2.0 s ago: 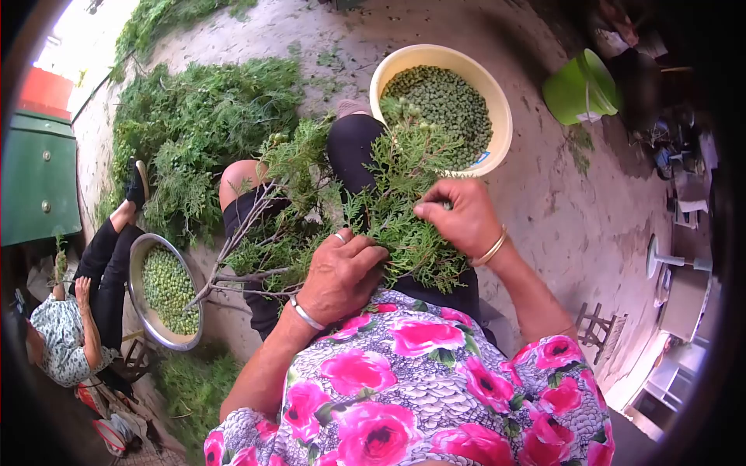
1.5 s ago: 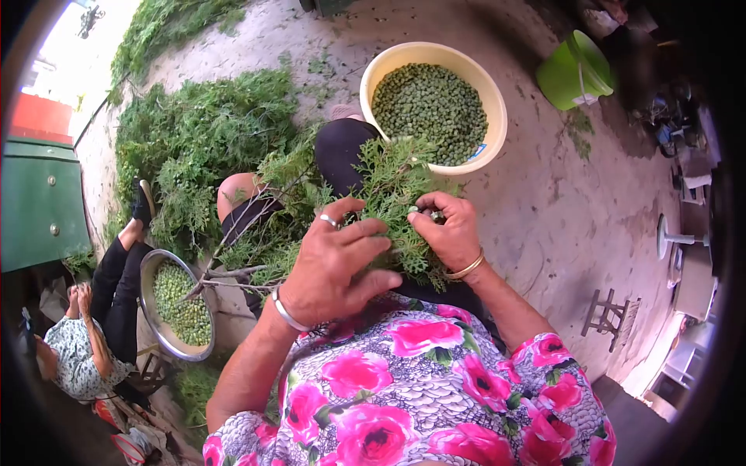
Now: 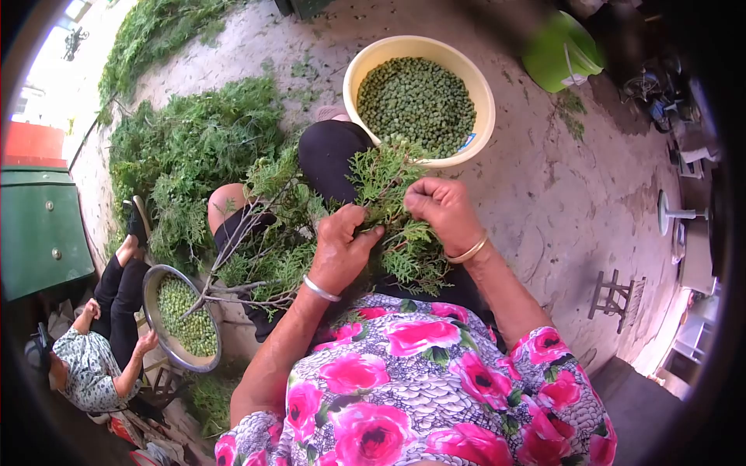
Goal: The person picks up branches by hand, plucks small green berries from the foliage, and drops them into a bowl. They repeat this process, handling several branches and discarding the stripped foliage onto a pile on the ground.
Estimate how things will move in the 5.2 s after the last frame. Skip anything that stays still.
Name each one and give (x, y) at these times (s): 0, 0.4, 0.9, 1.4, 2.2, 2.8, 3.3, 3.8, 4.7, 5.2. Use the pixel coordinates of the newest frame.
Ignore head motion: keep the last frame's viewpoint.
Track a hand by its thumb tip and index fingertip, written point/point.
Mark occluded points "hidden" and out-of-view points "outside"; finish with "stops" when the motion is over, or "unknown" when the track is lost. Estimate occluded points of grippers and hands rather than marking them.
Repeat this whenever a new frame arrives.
left hand: (376, 230)/(367, 227) (373, 250)/(386, 235) (377, 260)/(393, 245) (393, 242)/(385, 224) (385, 231)/(380, 224) (380, 230)/(376, 220) (377, 228)/(375, 220) (380, 232)/(375, 227) (376, 265)/(374, 254) (390, 283)/(392, 253)
right hand: (405, 197)/(404, 199) (477, 114)/(479, 92) (413, 216)/(399, 200) (411, 221)/(405, 214) (433, 174)/(423, 168) (412, 183)/(411, 190) (387, 215)/(382, 208) (412, 200)/(405, 203) (488, 116)/(492, 98) (411, 168)/(408, 153)

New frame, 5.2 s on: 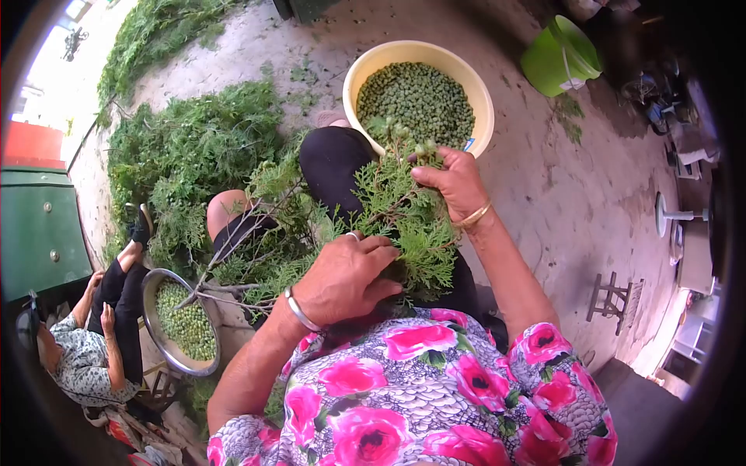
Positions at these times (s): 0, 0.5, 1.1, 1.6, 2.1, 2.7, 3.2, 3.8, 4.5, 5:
large forked cypress branch: (321, 233) (335, 231) (345, 224) (342, 230) (345, 231) (344, 235) stops
left hand: (392, 287)/(395, 257) (424, 200)/(409, 172) (412, 193)/(413, 175) (412, 197)/(411, 185) (407, 206)/(407, 192) (407, 207)/(404, 193) (406, 212)/(413, 199) (403, 213)/(410, 200) (392, 218)/(414, 199) (384, 219)/(411, 200)
right hand: (413, 173)/(409, 159) (431, 168)/(430, 152) (439, 173)/(435, 164) (463, 155)/(458, 150) (449, 154)/(439, 159) (438, 178)/(427, 182) (449, 160)/(448, 167) (450, 184)/(446, 182) (457, 205)/(452, 205) (437, 226)/(435, 232)

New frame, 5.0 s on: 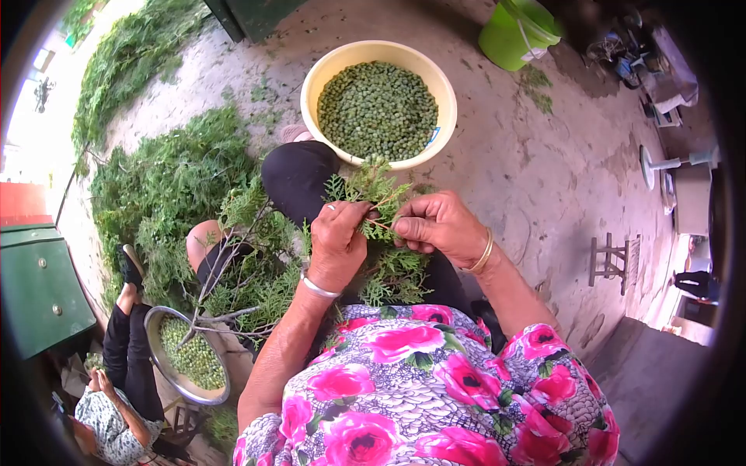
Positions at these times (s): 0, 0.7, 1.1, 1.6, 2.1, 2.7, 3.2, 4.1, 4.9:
large forked cypress branch: (303, 256) (322, 257) (320, 250) (325, 257) stops
small cypress sprig: hidden hidden hidden (404, 128) (416, 130) (414, 138) (406, 143) (393, 145) (393, 147)
left hand: (346, 228)/(368, 205) (296, 203)/(304, 204) (320, 206)/(322, 202) (346, 193)/(334, 163) (399, 176)/(399, 155) (404, 181)/(397, 180) (399, 177)/(396, 186) (390, 182)/(384, 194) (388, 182)/(388, 194)
right hand: (396, 227)/(396, 233) (436, 136)/(442, 123) (371, 170)/(393, 182) (402, 163)/(393, 144) (415, 162)/(410, 146) (423, 136)/(416, 137) (431, 141)/(425, 137) (409, 165)/(400, 166) (422, 147)/(410, 149)

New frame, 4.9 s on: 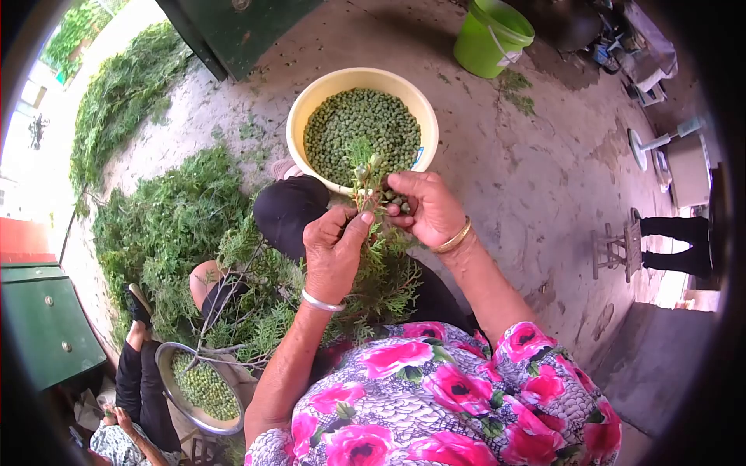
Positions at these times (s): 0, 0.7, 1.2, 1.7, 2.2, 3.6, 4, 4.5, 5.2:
small cypress sprig: (367, 181) (375, 191) (380, 184) (390, 193) (382, 192) (350, 206) (356, 209) (348, 212) (351, 215)
left hand: (365, 214)/(367, 225) (373, 222)/(367, 232) (377, 223)/(369, 232) (386, 230)/(374, 239) (383, 222)/(367, 240) (354, 225)/(363, 235) (349, 225)/(357, 239) (337, 224)/(343, 249) (336, 228)/(342, 250)
right hand: (393, 178)/(383, 180) (394, 184)/(391, 181) (400, 166)/(406, 165) (439, 142)/(435, 145) (394, 176)/(397, 176) (358, 189)/(348, 174) (363, 181)/(362, 173) (391, 161)/(385, 160) (356, 188)/(352, 188)

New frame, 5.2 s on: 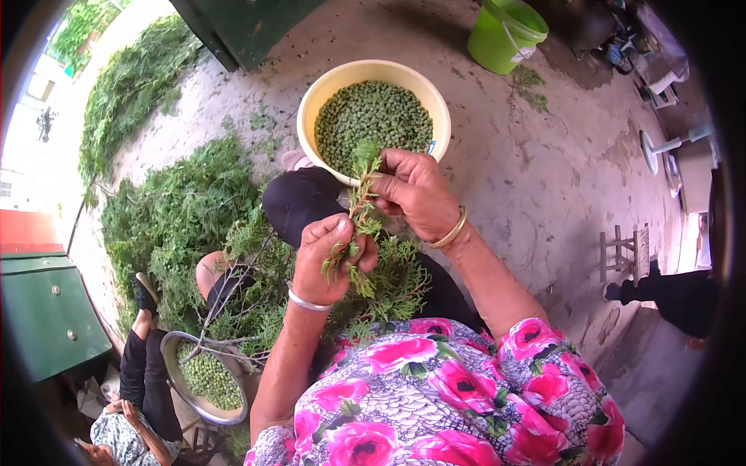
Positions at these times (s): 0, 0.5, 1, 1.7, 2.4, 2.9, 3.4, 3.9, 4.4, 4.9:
small cypress sprig: (361, 207) (303, 223) (287, 227) (299, 222) (309, 216) (303, 217) (303, 214) (302, 218) (303, 218) (326, 210)
left hand: (345, 220)/(351, 243) (296, 225)/(319, 249) (277, 228)/(300, 244) (289, 221)/(310, 232) (308, 215)/(323, 231) (300, 217)/(313, 234) (303, 216)/(317, 234) (300, 219)/(315, 234) (299, 218)/(314, 232) (301, 218)/(318, 214)
right hand: (367, 180)/(363, 180) (444, 65)/(430, 61) (359, 224)/(351, 213) (377, 222)/(362, 216) (370, 238)/(366, 228) (378, 227)/(375, 220) (422, 172)/(415, 169) (393, 244)/(389, 224) (383, 254)/(375, 242) (422, 177)/(420, 184)

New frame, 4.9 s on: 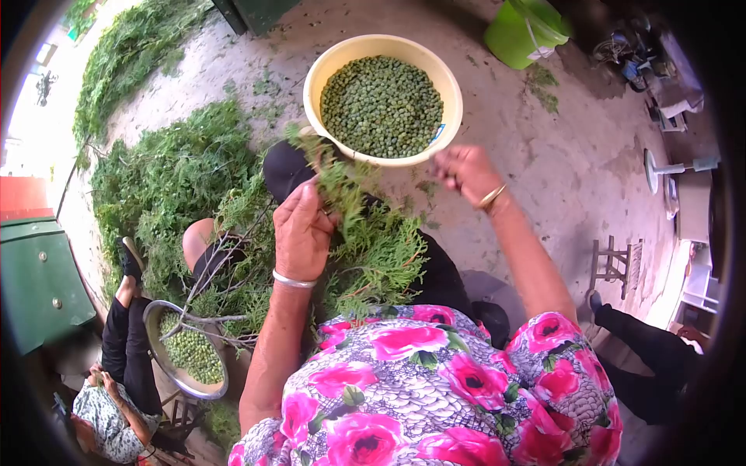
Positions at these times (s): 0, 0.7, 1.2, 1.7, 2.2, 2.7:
large forked cypress branch: (326, 266) (326, 266) (170, 197) (174, 241) (144, 319) (217, 290)
left hand: (306, 186)/(324, 184) (208, 329)/(207, 281) (170, 290)/(158, 287) (172, 332)/(159, 320) (186, 357)/(177, 344) (235, 342)/(227, 326)
right hand: (437, 157)/(433, 164) (419, 158)/(415, 161) (401, 161)/(397, 159) (184, 172)/(195, 81) (89, 238)/(60, 176) (178, 206)/(162, 181)

